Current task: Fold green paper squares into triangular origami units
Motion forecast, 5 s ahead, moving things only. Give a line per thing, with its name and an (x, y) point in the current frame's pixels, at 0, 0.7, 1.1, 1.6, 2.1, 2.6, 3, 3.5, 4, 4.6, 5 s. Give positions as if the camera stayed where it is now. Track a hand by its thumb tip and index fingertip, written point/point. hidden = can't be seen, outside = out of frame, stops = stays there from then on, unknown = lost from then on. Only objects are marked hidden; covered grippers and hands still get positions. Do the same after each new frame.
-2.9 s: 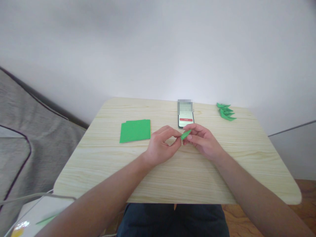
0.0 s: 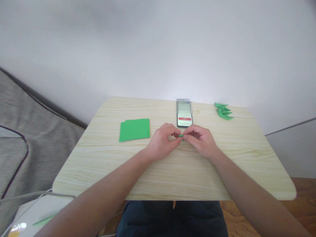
folded green paper unit: (181, 136) (183, 137) (183, 134) (183, 139) (184, 143) (183, 143) (184, 142) (183, 141) stops
left hand: (182, 138)/(181, 138) (181, 136)/(183, 135) (180, 136)/(184, 135) (179, 136)/(181, 137) (180, 139)/(183, 139) (181, 142)/(183, 141) (180, 141)/(182, 143) (179, 142)/(182, 143) (175, 143)/(182, 142) stops
right hand: (184, 136)/(184, 136) (187, 138)/(186, 138) (185, 136)/(185, 138) (187, 138)/(186, 139) (187, 140)/(185, 140) (186, 141)/(185, 141) (189, 142)/(186, 142) (188, 142)/(185, 140) (187, 140)/(184, 140) stops

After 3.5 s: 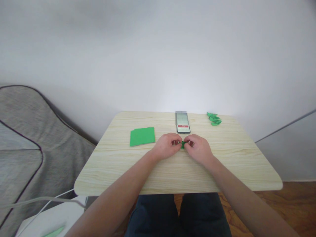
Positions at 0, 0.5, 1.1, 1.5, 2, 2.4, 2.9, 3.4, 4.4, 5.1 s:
folded green paper unit: (183, 144) (182, 145) (181, 145) (182, 144) (183, 142) (181, 141) (178, 135) (179, 136) (179, 137) (180, 138)
left hand: (180, 145)/(182, 145) (177, 146)/(182, 145) (176, 145)/(180, 146) (176, 145)/(180, 145) (176, 143)/(180, 143) (177, 142)/(179, 142) (179, 139)/(178, 138) (180, 138)/(176, 138) stops
right hand: (187, 144)/(184, 144) (186, 144)/(184, 144) (184, 144)/(182, 144) (185, 144)/(184, 144) (186, 148)/(184, 145) (187, 145)/(182, 145) (181, 138)/(180, 140) (180, 138)/(184, 138) (181, 139)/(186, 140) (180, 142)/(179, 140)

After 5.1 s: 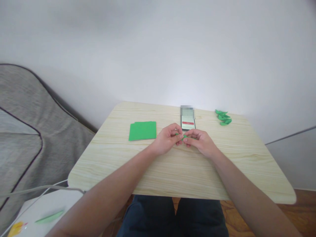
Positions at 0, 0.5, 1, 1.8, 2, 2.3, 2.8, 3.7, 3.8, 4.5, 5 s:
left hand: (187, 136)/(181, 135) (186, 136)/(182, 134) (185, 136)/(182, 134) (183, 134)/(181, 133) (178, 133)/(179, 132) (178, 133)/(180, 133) (177, 133)/(179, 134) (178, 137)/(179, 138) (178, 137)/(179, 138) (179, 140)/(181, 142) (180, 142)/(183, 143)
right hand: (183, 141)/(183, 138) (183, 140)/(184, 142) (186, 137)/(185, 143) (191, 136)/(192, 144) (191, 135)/(191, 141) (190, 136)/(189, 136) (192, 135)/(191, 136) (188, 140)/(187, 137) (188, 138)/(187, 134) (191, 142)/(187, 142) (189, 143)/(186, 143)

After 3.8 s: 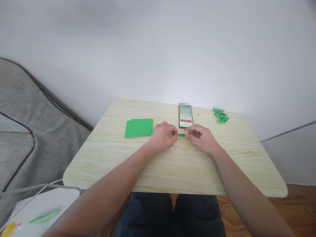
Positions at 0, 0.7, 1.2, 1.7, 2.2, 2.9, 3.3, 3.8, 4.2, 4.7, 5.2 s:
folded green paper unit: (182, 135) (182, 138) (183, 139) (183, 139) (184, 138) (199, 131) (224, 124) (223, 121) (224, 124) stops
left hand: (176, 135)/(177, 136) (177, 138)/(179, 139) (178, 139)/(181, 141) (178, 139)/(180, 141) (178, 139)/(180, 140) (178, 139)/(184, 131) (179, 139)/(184, 134) (178, 139)/(183, 134) (178, 138)/(183, 133) (178, 138)/(182, 138) (172, 134)/(176, 135)
right hand: (186, 136)/(185, 132) (188, 140)/(185, 140) (187, 140)/(184, 140) (186, 140)/(184, 142) (191, 136)/(188, 137) (202, 132)/(201, 132) (229, 125)/(227, 124) (226, 122)/(224, 121) (231, 120)/(229, 118) (226, 127)/(224, 126) (195, 136)/(192, 135)

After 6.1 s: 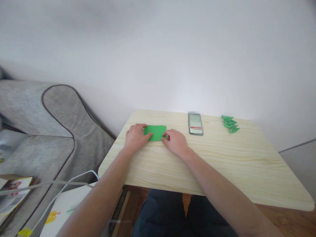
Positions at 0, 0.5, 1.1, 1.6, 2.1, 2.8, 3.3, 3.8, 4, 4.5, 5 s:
green paper square: (155, 133) (155, 133) (160, 130) (164, 131) (165, 132) (160, 131) (183, 141) (199, 159) (197, 160) (196, 158) (196, 157)
green paper square: hidden hidden hidden hidden (155, 129) (155, 135) (153, 132) stops
left hand: (150, 133)/(147, 127) (148, 130)/(149, 126) (153, 129)/(151, 131) (156, 128)/(158, 133) (162, 131)/(154, 125) (150, 128)/(150, 129) (172, 139)/(171, 138) (186, 158)/(191, 158) (189, 166)/(194, 166) (189, 167)/(190, 154) (188, 161)/(186, 149)
right hand: (163, 138)/(164, 138) (163, 139)/(164, 138) (169, 131)/(173, 125) (173, 128)/(175, 136) (171, 128)/(173, 136) (165, 131)/(167, 131) (194, 138)/(195, 138) (210, 157)/(207, 152) (210, 170)/(202, 160) (204, 163)/(202, 160) (202, 158)/(201, 157)

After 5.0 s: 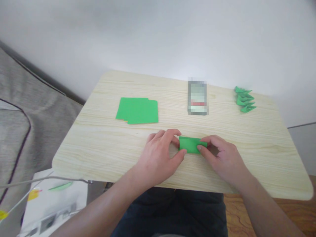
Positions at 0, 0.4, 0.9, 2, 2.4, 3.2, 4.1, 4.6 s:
left hand: (182, 151)/(181, 135) (181, 146)/(182, 135) (181, 146)/(182, 141) (177, 152)/(183, 146) (176, 153)/(182, 147) stops
right hand: (200, 147)/(199, 145) (199, 145)/(199, 143) (199, 146)/(202, 129) (197, 145)/(197, 140) (198, 145)/(198, 140) (198, 144)/(198, 139) (199, 144)/(199, 143) (198, 144)/(198, 144)

